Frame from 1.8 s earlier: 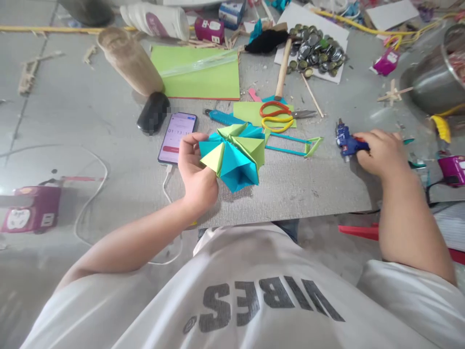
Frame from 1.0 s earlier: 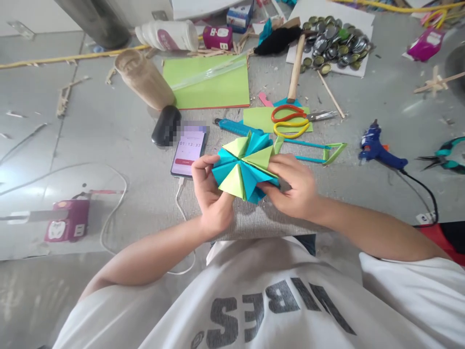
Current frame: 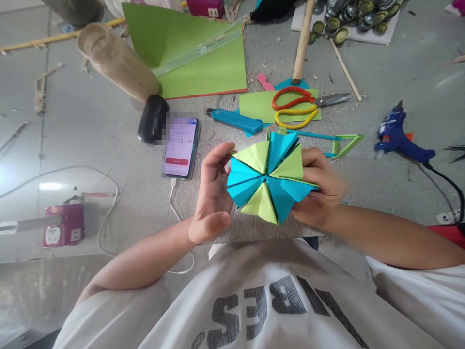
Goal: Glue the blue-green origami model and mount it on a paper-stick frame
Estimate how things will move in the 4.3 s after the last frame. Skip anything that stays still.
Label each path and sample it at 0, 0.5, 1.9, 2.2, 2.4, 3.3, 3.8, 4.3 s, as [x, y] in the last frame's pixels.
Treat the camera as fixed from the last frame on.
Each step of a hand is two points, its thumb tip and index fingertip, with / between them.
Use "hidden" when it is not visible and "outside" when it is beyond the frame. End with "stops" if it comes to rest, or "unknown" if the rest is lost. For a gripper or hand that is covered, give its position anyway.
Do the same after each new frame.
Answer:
blue-green origami model: [267, 177] [273, 198] [259, 215] [259, 215] [258, 214] [259, 204] [238, 179] [263, 185]
left hand: [239, 224]/[226, 152] [232, 254]/[234, 168] [257, 258]/[234, 202] [257, 255]/[231, 215] [259, 250]/[232, 206] [251, 236]/[235, 161] [238, 189]/[203, 150] [227, 189]/[209, 156]
right hand: [273, 186]/[271, 182] [285, 191]/[276, 193] [268, 210]/[268, 215] [267, 217]/[267, 214] [265, 216]/[265, 212] [270, 198]/[268, 198] [254, 182]/[258, 164] [268, 194]/[279, 183]

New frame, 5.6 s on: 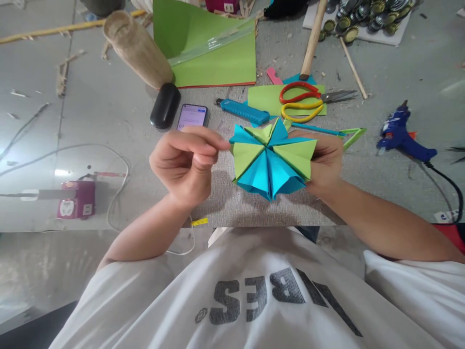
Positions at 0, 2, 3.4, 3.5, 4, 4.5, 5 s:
blue-green origami model: [271, 157] [294, 161] [271, 207] [271, 207] [273, 205] [281, 192] [284, 165]
left hand: [207, 148]/[207, 156] [242, 166]/[232, 141] [264, 208]/[251, 208] [264, 209]/[251, 208] [264, 207]/[252, 201] [234, 148]/[234, 160] [236, 177]/[235, 133]
right hand: [275, 160]/[281, 156] [311, 175]/[309, 152] [279, 202]/[278, 200] [279, 203]/[278, 201] [282, 205]/[281, 198] [288, 192]/[286, 186] [290, 171]/[293, 162]

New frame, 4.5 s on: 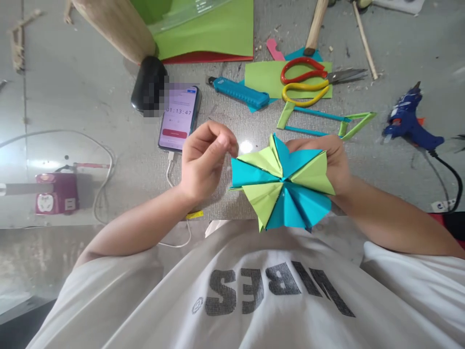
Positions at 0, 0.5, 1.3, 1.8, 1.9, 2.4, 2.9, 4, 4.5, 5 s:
blue-green origami model: [283, 184] [287, 154] [294, 132] [299, 134] [301, 132] [305, 130] [292, 138] [225, 126] [222, 120] [223, 131]
left hand: [229, 134]/[229, 148] [232, 167]/[231, 117] [197, 119]/[201, 162] [114, 86]/[225, 141] [115, 95]/[223, 144] [198, 129]/[217, 146] [195, 100]/[214, 146] [189, 123]/[226, 131] [209, 119]/[229, 123] [192, 107]/[231, 110]
right hand: [291, 185]/[289, 177] [294, 161]/[296, 150] [303, 128]/[307, 126] [302, 129]/[312, 128] [305, 128]/[314, 128] [310, 118]/[318, 116] [295, 137]/[304, 128] [459, 76]/[423, 67] [278, 174]/[276, 120] [287, 171]/[284, 168]

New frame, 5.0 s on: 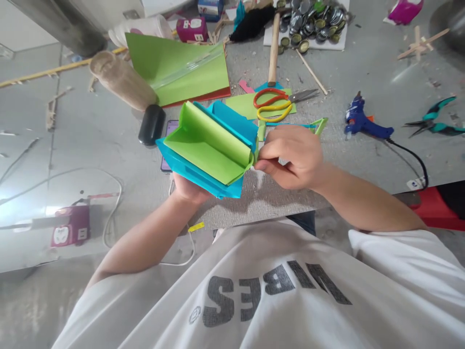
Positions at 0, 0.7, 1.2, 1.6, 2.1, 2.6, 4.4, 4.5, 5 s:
blue-green origami model: [209, 147] [210, 138] [244, 152] [264, 163] [264, 163] [264, 163] [264, 163] [264, 163] [254, 145]
left hand: [184, 134]/[214, 132] [200, 136]/[218, 132] [232, 149]/[231, 158] [247, 191]/[244, 171] [324, 267]/[290, 245] [266, 230]/[287, 224] [181, 201]/[146, 172] [209, 202]/[186, 167] [249, 171]/[231, 130]
right hand: [255, 166]/[257, 166] [432, 153]/[395, 164] [358, 178]/[335, 184] [295, 213]/[291, 211] [283, 243]/[277, 241] [270, 227]/[263, 218] [330, 165]/[319, 158] [305, 151]/[295, 143] [272, 145]/[256, 127]

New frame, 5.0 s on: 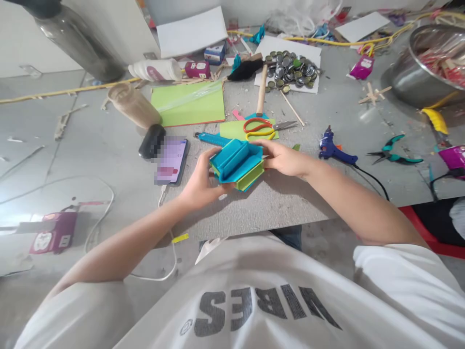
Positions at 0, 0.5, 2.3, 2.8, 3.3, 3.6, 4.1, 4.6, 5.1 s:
blue-green origami model: [238, 164] [209, 134] [197, 157] [205, 163] [206, 163] [200, 153] [190, 148] stops
blue-green paper-stick frame: [294, 149] [294, 149] [259, 163] [261, 163] [260, 165] [259, 163] [269, 169] [275, 174] [257, 161]
left hand: [234, 186]/[220, 150] [192, 154]/[204, 156] [200, 156]/[200, 158] [192, 158]/[201, 148] [189, 158]/[204, 148] [191, 160]/[205, 150] [182, 154]/[192, 137] stops
right hand: [256, 164]/[243, 148] [248, 155]/[246, 138] [243, 177]/[242, 161] [252, 164]/[244, 158] [257, 168]/[253, 166] [253, 173]/[246, 175] [268, 166]/[262, 162] [270, 167]/[269, 170] [266, 153]/[261, 161]

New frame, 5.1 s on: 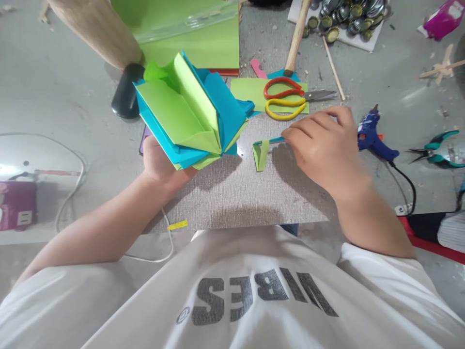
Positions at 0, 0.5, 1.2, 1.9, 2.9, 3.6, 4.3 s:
blue-green origami model: [192, 112] [195, 117] [203, 123] [194, 117] [191, 110] [207, 129] [214, 138]
blue-green paper-stick frame: [283, 145] [298, 146] stops
left hand: [180, 121]/[192, 92] [182, 123]/[196, 97] [194, 118]/[208, 103] [189, 116]/[203, 85] [184, 107]/[199, 89] [200, 124]/[217, 110] [205, 121]/[217, 107]
right hand: [295, 134]/[284, 144] [318, 123]/[308, 124] [228, 204]/[220, 179] [279, 169]/[272, 179] outside/[442, 79] [239, 184]/[243, 159] [247, 178]/[243, 172]

